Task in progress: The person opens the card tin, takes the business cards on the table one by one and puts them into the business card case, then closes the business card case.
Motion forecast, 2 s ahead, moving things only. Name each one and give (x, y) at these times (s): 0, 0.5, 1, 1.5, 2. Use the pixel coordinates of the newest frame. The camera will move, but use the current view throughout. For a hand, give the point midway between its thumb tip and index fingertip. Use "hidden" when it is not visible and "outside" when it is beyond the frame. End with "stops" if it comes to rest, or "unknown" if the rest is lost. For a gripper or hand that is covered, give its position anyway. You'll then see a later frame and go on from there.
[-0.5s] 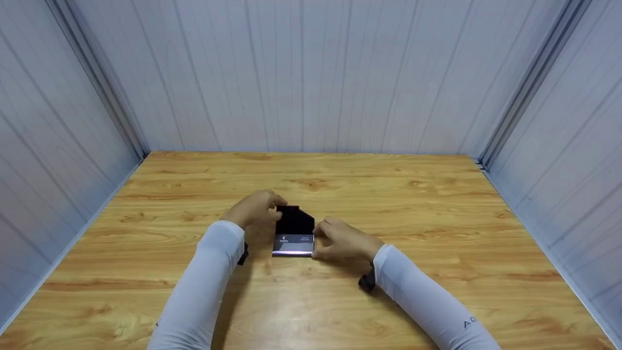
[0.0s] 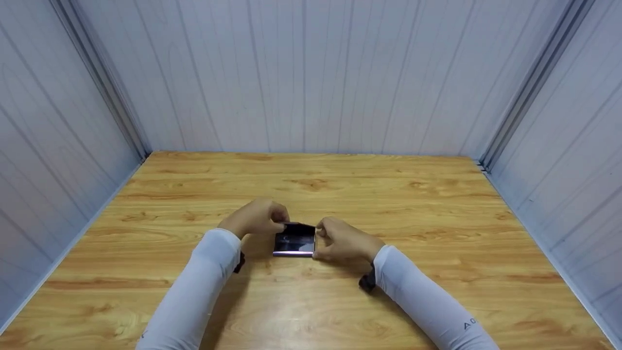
left hand: (282, 225) (283, 241) (284, 248) (283, 249) (277, 245)

